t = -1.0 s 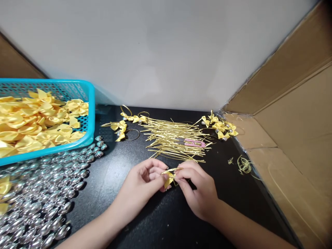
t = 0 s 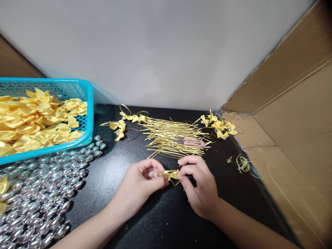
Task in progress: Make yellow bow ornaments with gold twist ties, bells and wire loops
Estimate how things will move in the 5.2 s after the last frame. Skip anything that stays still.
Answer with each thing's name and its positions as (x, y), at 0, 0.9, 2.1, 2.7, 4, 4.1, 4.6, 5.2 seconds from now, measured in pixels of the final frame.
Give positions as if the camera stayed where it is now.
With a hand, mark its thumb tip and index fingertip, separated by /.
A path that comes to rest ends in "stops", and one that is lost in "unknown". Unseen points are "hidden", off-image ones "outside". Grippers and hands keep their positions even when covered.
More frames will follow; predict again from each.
left hand: (169, 178)/(163, 178) (166, 178)/(163, 175) (173, 176)/(163, 176) (173, 176)/(162, 177) (173, 179)/(166, 181) (173, 179)/(166, 181) (172, 179)/(165, 181) (172, 181)/(167, 185)
right hand: (182, 173)/(179, 177) (215, 172)/(215, 177) (173, 182)/(171, 179) (180, 174)/(177, 178) (180, 173)/(176, 178) (180, 173)/(176, 180) (178, 177)/(177, 177) (179, 171)/(178, 178)

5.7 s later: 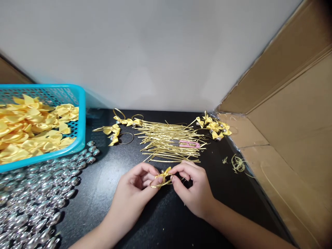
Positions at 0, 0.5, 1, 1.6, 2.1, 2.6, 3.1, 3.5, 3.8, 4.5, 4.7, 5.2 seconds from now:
left hand: (164, 180)/(157, 179) (163, 183)/(157, 185) (160, 173)/(158, 173) (162, 174)/(155, 179) (163, 175)/(154, 177) (161, 175)/(157, 172) (166, 179)/(159, 176) (169, 179)/(163, 173) (168, 178)/(165, 180) (171, 178)/(169, 178) (168, 177)/(167, 178) (168, 177)/(167, 179)
right hand: (174, 175)/(170, 178) (171, 176)/(170, 183) (206, 160)/(204, 164) (192, 165)/(191, 154) (205, 147)/(208, 143) (170, 189)/(176, 183) (164, 182)/(178, 181) (165, 180)/(177, 179) (165, 180)/(176, 179) (164, 181)/(177, 182) (165, 182)/(176, 182) (164, 181)/(170, 182)

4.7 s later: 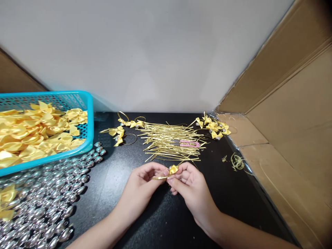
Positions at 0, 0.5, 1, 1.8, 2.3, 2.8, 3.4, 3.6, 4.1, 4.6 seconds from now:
yellow bow ornament with gold tie and bell: (173, 170) (172, 170) (168, 170) (170, 173) (169, 172) (170, 171) (170, 171) (171, 172) (169, 172) (172, 178)
left hand: (170, 174)/(169, 175) (169, 173)/(169, 176) (165, 171)/(165, 175) (166, 177)/(169, 179) (164, 177)/(167, 180) (162, 176)/(167, 177) (166, 176)/(167, 178) (166, 177)/(168, 179) (164, 176)/(167, 180) (167, 180)/(169, 186)
right hand: (167, 177)/(177, 178) (166, 177)/(171, 178) (179, 171)/(180, 169) (170, 174)/(171, 181) (173, 187)/(175, 190) (183, 168)/(182, 177) (169, 178)/(170, 185) (172, 177)/(172, 187) (171, 174)/(177, 185) (174, 172)/(177, 179)

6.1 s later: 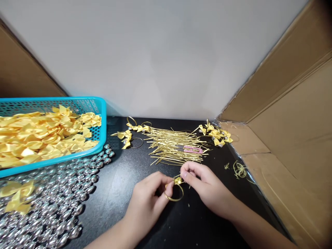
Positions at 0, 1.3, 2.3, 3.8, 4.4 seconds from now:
yellow bow ornament with gold tie and bell: (177, 181) (173, 172) (170, 176) (172, 174) (179, 187)
left hand: (171, 184)/(174, 190) (169, 174)/(169, 173) (169, 177)/(172, 178) (168, 176)/(171, 177) (179, 184)/(180, 189)
right hand: (181, 172)/(184, 183) (182, 185)/(179, 177) (174, 187)/(169, 188) (178, 179)/(179, 180) (174, 178)/(176, 181)

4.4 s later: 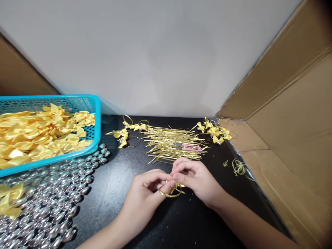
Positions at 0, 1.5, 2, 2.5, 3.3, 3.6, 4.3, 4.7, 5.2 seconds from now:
left hand: (176, 183)/(177, 188) (175, 182)/(165, 185) (175, 181)/(164, 184) (176, 183)/(164, 186) (177, 184)/(165, 187) (178, 188)/(167, 191) (178, 188)/(168, 192) (178, 185)/(168, 188) (176, 184)/(171, 184)
right hand: (171, 177)/(173, 180) (172, 176)/(171, 179) (173, 174)/(173, 176) (172, 177)/(172, 181) (174, 168)/(176, 170) (183, 155)/(184, 158) (190, 148)/(192, 148) (188, 152)/(189, 150) (189, 155)/(190, 153)

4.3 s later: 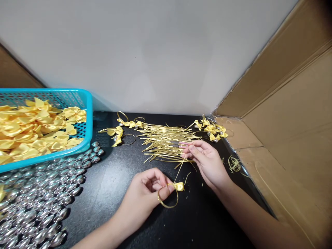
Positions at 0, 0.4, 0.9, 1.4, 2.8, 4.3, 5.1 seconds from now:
yellow bow ornament with gold tie and bell: (178, 186) (177, 182) (175, 179) (175, 181) (177, 184) (178, 187) (178, 183)
left hand: (175, 186)/(164, 191) (175, 184)/(165, 187) (173, 183)/(168, 182) (174, 183)/(164, 185) (174, 185)/(166, 188) (175, 187)/(165, 192) (178, 190)/(174, 189)
right hand: (188, 146)/(189, 146) (186, 150)/(186, 148) (187, 153)/(187, 151) (184, 157)/(182, 157) (183, 153)/(184, 156) (189, 146)/(189, 148) (188, 149)/(187, 150)

